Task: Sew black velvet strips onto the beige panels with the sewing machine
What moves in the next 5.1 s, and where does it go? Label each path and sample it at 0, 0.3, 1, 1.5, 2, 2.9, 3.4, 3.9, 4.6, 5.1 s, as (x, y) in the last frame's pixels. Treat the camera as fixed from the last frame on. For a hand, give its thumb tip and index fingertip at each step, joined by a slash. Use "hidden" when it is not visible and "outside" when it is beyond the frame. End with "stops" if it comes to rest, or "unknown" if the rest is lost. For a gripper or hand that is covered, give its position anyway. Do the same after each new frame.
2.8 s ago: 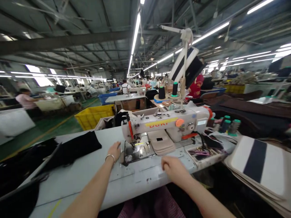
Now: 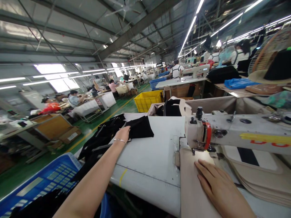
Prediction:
beige panel: (198, 194) (202, 204) outside outside outside (219, 190) (220, 195) (222, 200) (213, 181) (210, 171)
beige panel: (250, 160) (250, 160) (250, 160) (250, 160) (250, 160) (250, 160) (263, 163) (260, 163) stops
black velvet piece with zipper: (138, 128) (161, 151) (179, 202) (181, 202) (182, 204) hidden hidden (176, 169) (178, 180) (177, 166)
left hand: (131, 129)/(131, 126) (169, 170)/(172, 163) (191, 159)/(191, 158) (190, 155)/(191, 154) (193, 164)/(196, 160) unknown
right hand: (200, 179)/(196, 164) (202, 174)/(195, 162) (202, 172)/(196, 160) (200, 172)/(196, 157) (202, 173)/(196, 161) (214, 165)/(211, 158) (231, 174)/(232, 155) (233, 187)/(224, 171) (213, 205)/(201, 185) (211, 202)/(201, 184)

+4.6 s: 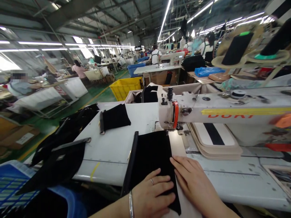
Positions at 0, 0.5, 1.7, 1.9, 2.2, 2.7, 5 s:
beige panel: (179, 154) (177, 147) (174, 136) (174, 133) (174, 134) (173, 134) hidden
beige panel: (214, 134) (214, 134) (214, 134) (214, 134) (214, 134) (214, 134) (175, 179)
black velvet piece with zipper: (151, 160) (151, 148) (149, 121) (149, 119) (149, 117) (148, 117) hidden
left hand: (169, 213)/(175, 198) (165, 185)/(173, 180) (161, 140)/(166, 141) (160, 136)/(166, 136) (160, 134)/(166, 135) (160, 136)/(166, 136) (174, 167)/(176, 151)
right hand: (178, 173)/(170, 159) (177, 171)/(170, 159) (172, 152)/(168, 144) (171, 148)/(168, 139) (171, 145)/(167, 137) (172, 146)/(168, 140) unknown

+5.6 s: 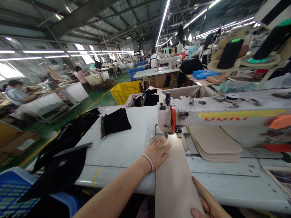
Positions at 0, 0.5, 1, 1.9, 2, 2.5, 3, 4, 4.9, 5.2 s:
beige panel: (174, 179) (173, 178) (171, 171) (188, 187) (190, 188) (187, 188) (187, 188) (186, 188) (181, 172) (178, 156)
black velvet piece with zipper: (115, 122) (115, 122) (115, 120) (156, 180) (160, 181) (155, 180) (156, 180) (155, 180) (152, 153) (152, 152)
left hand: (169, 155)/(172, 145) (167, 152)/(171, 143) (121, 124)/(120, 122) (158, 141)/(160, 137) (160, 143)/(163, 140) (164, 141)/(168, 140) (163, 140)/(167, 139) (165, 146)/(169, 143) (167, 192)/(174, 186) (166, 190)/(172, 185)

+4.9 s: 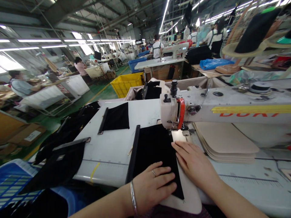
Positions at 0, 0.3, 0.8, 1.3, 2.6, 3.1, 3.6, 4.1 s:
beige panel: (186, 173) (183, 155) (183, 158) (183, 157) (180, 139) (177, 134) stops
black velvet piece with zipper: (154, 151) (153, 151) (154, 150) (153, 149) (151, 125) (150, 116) stops
left hand: (170, 194)/(178, 188) (168, 192)/(175, 187) (169, 194)/(178, 189) (171, 195)/(177, 192) (167, 149)/(172, 149) (165, 136)/(170, 137) stops
right hand: (180, 157)/(172, 146) (188, 178)/(179, 164) (201, 203)/(184, 187) (194, 196)/(181, 180) (181, 162)/(175, 151) (177, 148)/(172, 139) stops

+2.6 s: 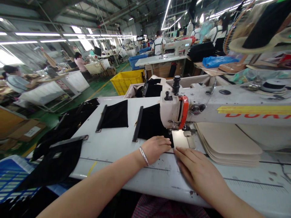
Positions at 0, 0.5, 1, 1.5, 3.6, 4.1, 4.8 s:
beige panel: (180, 139) (178, 133) (177, 133) (177, 133) hidden hidden hidden
beige panel: (227, 139) (227, 139) (227, 139) (227, 139) (179, 182) (175, 176) (172, 174)
black velvet piece with zipper: (150, 124) (149, 115) (149, 114) (149, 114) hidden hidden hidden
left hand: (166, 149)/(172, 149) (165, 135)/(170, 137) (164, 134)/(169, 136) (165, 134)/(169, 136) (174, 164)/(179, 151) (172, 154)/(176, 142) (123, 129)/(130, 120)
right hand: (181, 164)/(174, 152) (177, 149)/(172, 139) stops

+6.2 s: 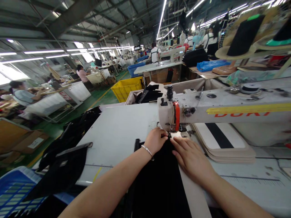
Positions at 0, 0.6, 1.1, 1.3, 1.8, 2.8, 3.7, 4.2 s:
beige panel: (193, 191) (193, 190) (185, 169) (183, 161) (181, 148) (179, 142) (177, 135) (176, 136)
black velvet piece with zipper: (158, 182) (159, 180) (153, 162) (153, 160) (152, 148) (150, 131) (149, 118) (148, 118)
left hand: (167, 138)/(168, 137) (167, 145)/(171, 141) (174, 211)/(182, 198) (173, 216)/(181, 207) (170, 190)/(176, 185) (167, 160)/(172, 159) (164, 136)/(169, 136) (162, 137)/(168, 138)
right hand: (176, 152)/(171, 140) (177, 152)/(172, 141) (183, 172)/(176, 158) (183, 172)/(176, 158) (184, 172)/(175, 159) (185, 166)/(175, 155) (176, 148)/(172, 138) (177, 149)/(172, 140)

